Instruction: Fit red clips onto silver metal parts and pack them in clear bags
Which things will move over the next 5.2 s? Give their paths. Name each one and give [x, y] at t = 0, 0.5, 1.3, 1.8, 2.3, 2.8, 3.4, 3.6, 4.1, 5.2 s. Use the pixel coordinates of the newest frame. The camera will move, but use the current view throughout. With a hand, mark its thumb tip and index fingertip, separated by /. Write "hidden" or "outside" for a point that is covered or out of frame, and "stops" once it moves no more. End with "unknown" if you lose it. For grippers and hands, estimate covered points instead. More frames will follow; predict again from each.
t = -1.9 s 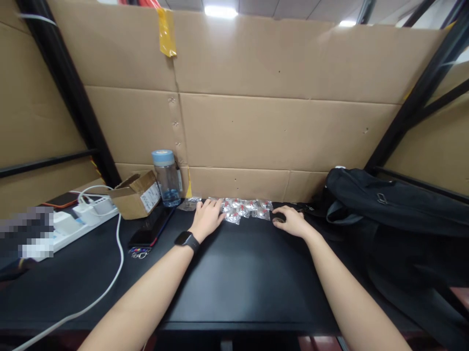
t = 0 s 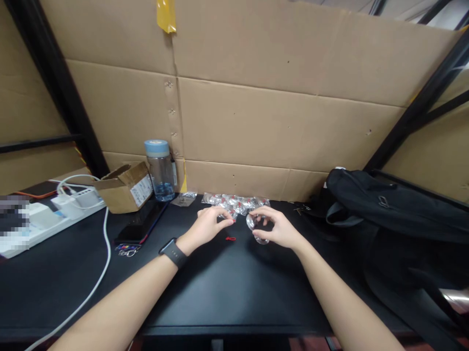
round silver metal disc: [251, 222] [239, 221] [243, 227] [244, 229] stops
round silver metal disc: [262, 240] [262, 240] [262, 240] [262, 240] [262, 240] [262, 240] [261, 238] [261, 238] [260, 236] [243, 222]
small red clip: [234, 222] [236, 222] [240, 228] [242, 229] [242, 230] [247, 231] [247, 229] [247, 229] [247, 229] hidden
small red clip: [230, 239] [230, 239] [230, 239] [230, 239] [230, 239] [230, 239] [235, 236] [237, 236] [235, 229] [240, 223]
left hand: [234, 221]/[232, 223] [239, 220]/[240, 224] [238, 225]/[239, 227] [240, 228]/[240, 229] [243, 238]/[246, 229] [238, 244]/[238, 227] [234, 232]/[231, 236] [237, 233]/[235, 235] [236, 231]/[238, 228] [240, 223]/[240, 225]
right hand: [255, 234]/[250, 217] [241, 233]/[241, 214] [243, 231]/[242, 228] [246, 230]/[244, 236] [248, 234]/[246, 237] [250, 228]/[250, 231] [266, 249]/[260, 234] [266, 248]/[258, 232] [267, 248]/[253, 233] [244, 236]/[242, 216]

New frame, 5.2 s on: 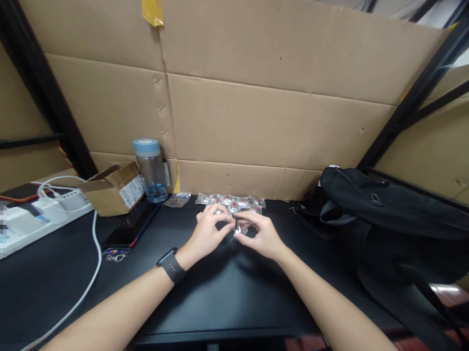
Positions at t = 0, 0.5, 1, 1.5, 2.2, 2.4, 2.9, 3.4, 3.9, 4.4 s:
round silver metal disc: [239, 232] [239, 232] [235, 239] [231, 245] [229, 224] [229, 221] [230, 238] [225, 242] [228, 243] [235, 241]
round silver metal disc: [236, 223] [235, 224] [236, 231] [238, 228] [239, 221] [237, 221] [232, 236] [232, 237] [237, 236] [237, 240]
small red clip: hidden hidden hidden [230, 241] [227, 222] [227, 221] [228, 238] [223, 242] [227, 244] hidden
small red clip: [234, 224] [233, 225] [238, 231] [241, 228] [240, 222] [239, 222] [234, 237] [237, 237] stops
left hand: [234, 224]/[234, 226] [232, 225]/[233, 225] [226, 221]/[231, 222] [234, 239]/[231, 243] [225, 223]/[225, 228] [227, 221]/[227, 223] [228, 236]/[229, 237] [220, 235]/[232, 226] [221, 250]/[231, 228] [234, 245]/[236, 225]
right hand: [237, 237]/[235, 216] [237, 237]/[237, 216] [241, 232]/[243, 236] [242, 230]/[238, 225] [244, 222]/[243, 224] [242, 223]/[240, 224] [235, 238]/[231, 230] [237, 239]/[231, 231] [239, 238]/[230, 230] [240, 247]/[233, 243]

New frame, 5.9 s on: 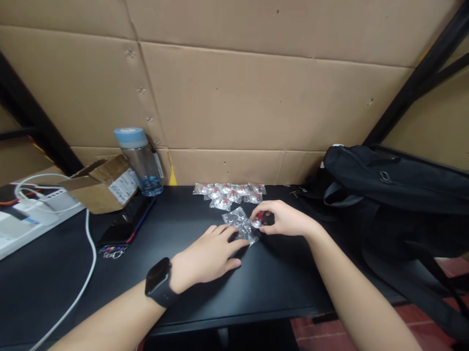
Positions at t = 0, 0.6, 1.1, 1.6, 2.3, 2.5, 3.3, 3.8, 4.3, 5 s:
round silver metal disc: [256, 222] [253, 231] [249, 231] [242, 220] [242, 221] [242, 218] [235, 224] [239, 224] stops
round silver metal disc: [257, 220] [254, 230] [250, 229] [244, 219] [244, 221] [243, 218] [237, 224] [239, 224] [237, 230] [240, 227]
small red clip: [259, 216] [255, 226] [251, 226] [245, 217] [239, 219] [239, 219] [236, 222] [242, 225] [233, 229] [239, 224]
left hand: [240, 261]/[251, 244] [244, 263]/[254, 244] [245, 264]/[256, 245] [240, 267]/[255, 248] [238, 229]/[236, 228] [235, 222]/[233, 225] [236, 229]/[234, 223] [229, 220]/[232, 214] [225, 216]/[228, 211] [216, 211]/[219, 212]
right hand: [264, 228]/[254, 221] [255, 238]/[252, 230] [255, 238]/[252, 228] [246, 226]/[249, 215] [252, 229]/[250, 227] [251, 218]/[252, 220] [244, 227]/[236, 221] [249, 221]/[239, 219] [245, 234]/[237, 227] [246, 235]/[238, 227]

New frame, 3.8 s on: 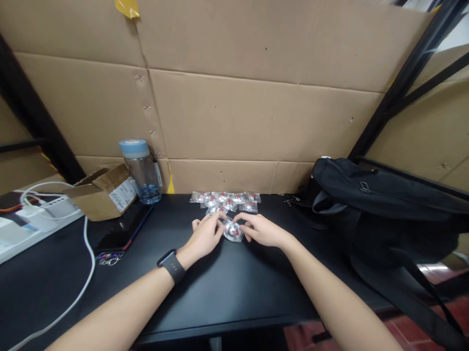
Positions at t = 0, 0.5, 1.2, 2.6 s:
round silver metal disc: [233, 231] [231, 237] [233, 234] [234, 216]
round silver metal disc: [234, 231] [232, 237] [235, 234] [235, 216]
small red clip: [237, 232] [228, 236] [234, 231] hidden
small clear plastic bag: [233, 231] [232, 236] [233, 234] [234, 216]
left hand: [224, 227]/[227, 221] [220, 223]/[223, 219] [212, 219]/[215, 219] [213, 223]/[218, 211]
right hand: [243, 228]/[234, 226] [239, 241]/[232, 235] [240, 242]/[233, 234] [238, 219]/[235, 214]

